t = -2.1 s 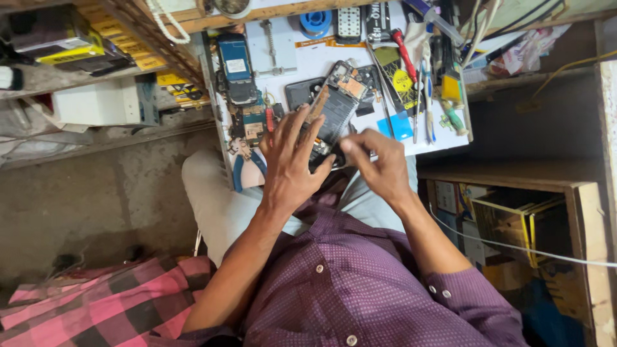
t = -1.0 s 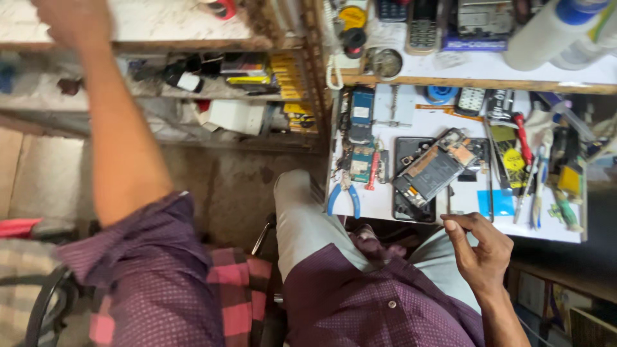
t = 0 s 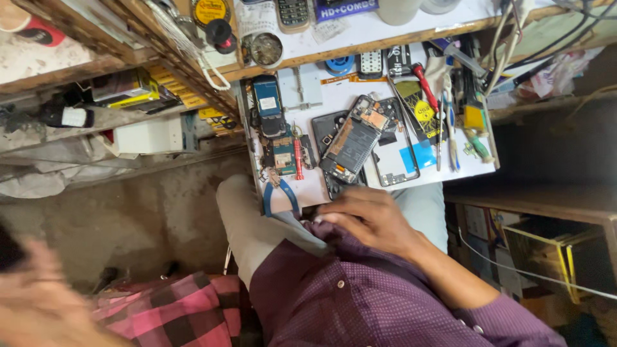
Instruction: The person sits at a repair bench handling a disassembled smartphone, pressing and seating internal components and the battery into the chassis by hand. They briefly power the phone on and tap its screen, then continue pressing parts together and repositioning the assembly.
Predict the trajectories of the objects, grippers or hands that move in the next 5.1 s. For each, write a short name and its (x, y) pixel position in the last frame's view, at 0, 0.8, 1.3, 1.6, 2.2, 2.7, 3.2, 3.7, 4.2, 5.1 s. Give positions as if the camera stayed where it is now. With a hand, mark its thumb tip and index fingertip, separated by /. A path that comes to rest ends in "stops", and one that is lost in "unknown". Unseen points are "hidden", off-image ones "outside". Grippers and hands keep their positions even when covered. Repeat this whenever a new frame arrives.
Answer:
black working smartphone: hidden (392, 135) (322, 143) (312, 144) (312, 151) (314, 157) (315, 161) (315, 155) (317, 153) (326, 155)
right hand: (330, 217)/(326, 208) (430, 133)/(377, 117) (353, 133)/(325, 126) (336, 150)/(328, 120) (340, 150)/(328, 129) (344, 165)/(332, 134) (343, 193)/(333, 137) (347, 171)/(337, 134) (348, 176)/(339, 133) (348, 171)/(349, 135)

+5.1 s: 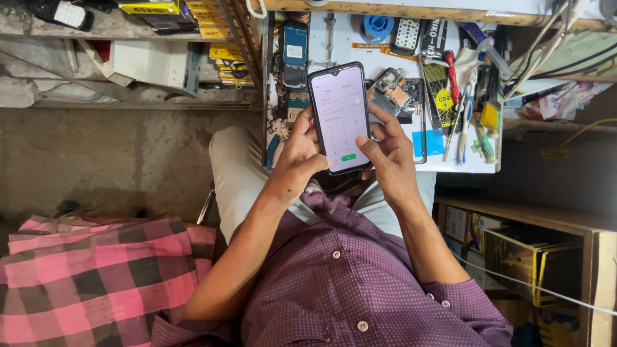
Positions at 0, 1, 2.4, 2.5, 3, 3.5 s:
left hand: (327, 162)/(323, 103) (333, 168)/(327, 105) (333, 146)/(322, 105) (333, 148)/(321, 103) (331, 152)/(321, 103) (323, 158)/(320, 113)
right hand: (360, 140)/(368, 104) (365, 126)/(361, 125) (360, 136)/(354, 118) (359, 137)/(354, 117) (352, 146)/(356, 116) (362, 139)/(355, 115)

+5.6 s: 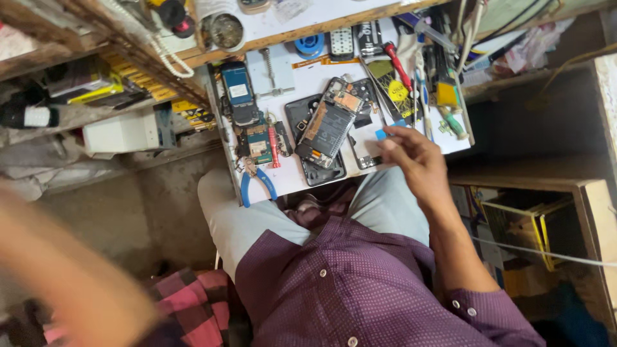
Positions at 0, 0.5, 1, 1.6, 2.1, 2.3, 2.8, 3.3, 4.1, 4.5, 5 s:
opened smartphone chassis with exposed battery and board: (331, 123) (332, 120) (334, 118) (400, 195) (389, 217) (389, 217) stops
right hand: (386, 145)/(385, 128) (349, 135)/(359, 101) (351, 118)/(368, 88) (414, 195)/(430, 147) (398, 218)/(408, 178) (399, 219)/(408, 179) (406, 209)/(412, 177) (408, 188)/(407, 182) (411, 190)/(409, 186) stops

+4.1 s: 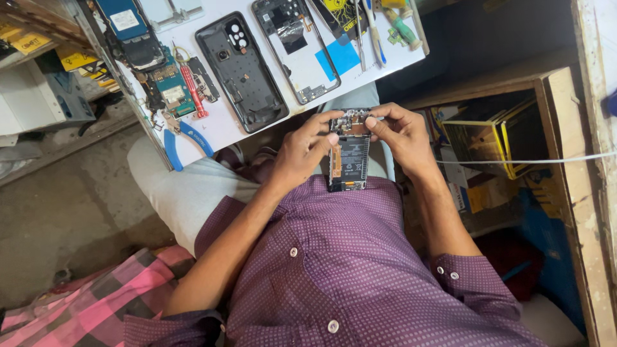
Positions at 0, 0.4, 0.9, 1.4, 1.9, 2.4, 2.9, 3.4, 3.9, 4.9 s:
left hand: (337, 137)/(341, 109) (337, 123)/(341, 106) (338, 128)/(340, 109) (336, 131)/(336, 113) (334, 124)/(337, 112) (336, 132)/(336, 121) stops
right hand: (364, 117)/(362, 114) (364, 118)/(362, 113) (367, 120)/(364, 110) (367, 124)/(366, 111) (372, 118)/(367, 113) (369, 122)/(366, 113) (347, 128)/(346, 118) (349, 121)/(349, 119) (358, 110)/(357, 111) (349, 122)/(351, 114)

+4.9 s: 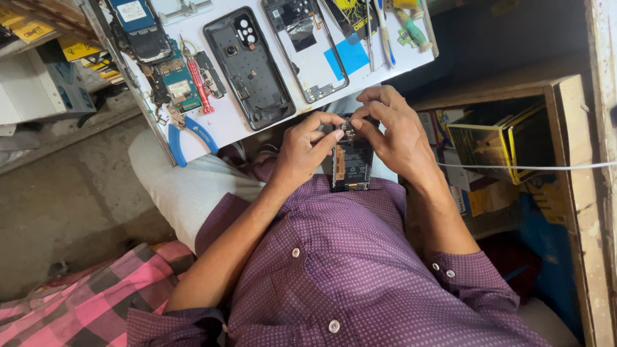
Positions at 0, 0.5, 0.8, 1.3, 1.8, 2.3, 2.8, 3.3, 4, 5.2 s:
left hand: (340, 135)/(340, 123) (340, 137)/(340, 124) (339, 135)/(339, 123) (340, 129)/(341, 115) (339, 127)/(341, 109) (338, 127)/(341, 113) (342, 121)/(345, 119) (340, 120)/(341, 119) (337, 120)/(339, 116) (341, 133)/(346, 116)
right hand: (356, 124)/(358, 116) (364, 115)/(368, 112) (407, 93)/(407, 105) (377, 123)/(376, 120) (375, 118)/(378, 119) (374, 122)/(378, 110) (374, 122)/(374, 115) (368, 119)/(363, 113) (365, 126)/(363, 112) (362, 128)/(363, 115)

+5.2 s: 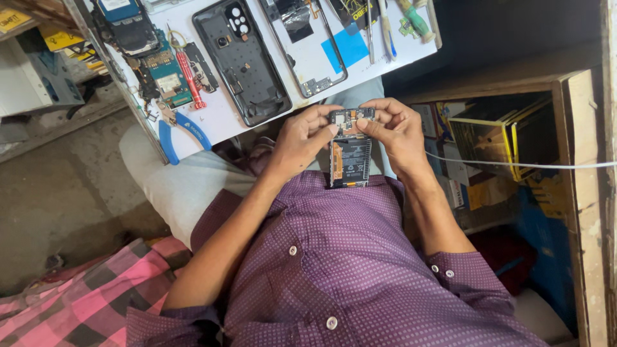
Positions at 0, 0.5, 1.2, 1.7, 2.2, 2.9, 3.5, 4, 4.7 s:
opened smartphone chassis with exposed battery and board: (351, 147) (347, 144) (332, 133) (332, 130) (311, 99) (270, 78) (269, 79) (270, 80) (265, 78)
left hand: (338, 127)/(344, 108) (340, 138)/(340, 114) (321, 127)/(317, 102) (322, 122)/(320, 105) (301, 87)/(300, 73) (255, 64)/(252, 45) (254, 61)/(248, 42) (254, 64)/(246, 34) (252, 60)/(243, 33)
right hand: (360, 121)/(361, 107) (356, 112)/(357, 95) (340, 102)/(340, 80) (340, 100)/(339, 79) (320, 66)/(320, 38) (265, 39)/(260, 5) (260, 35)/(255, 2) (267, 33)/(263, 4) (266, 33)/(264, 4)

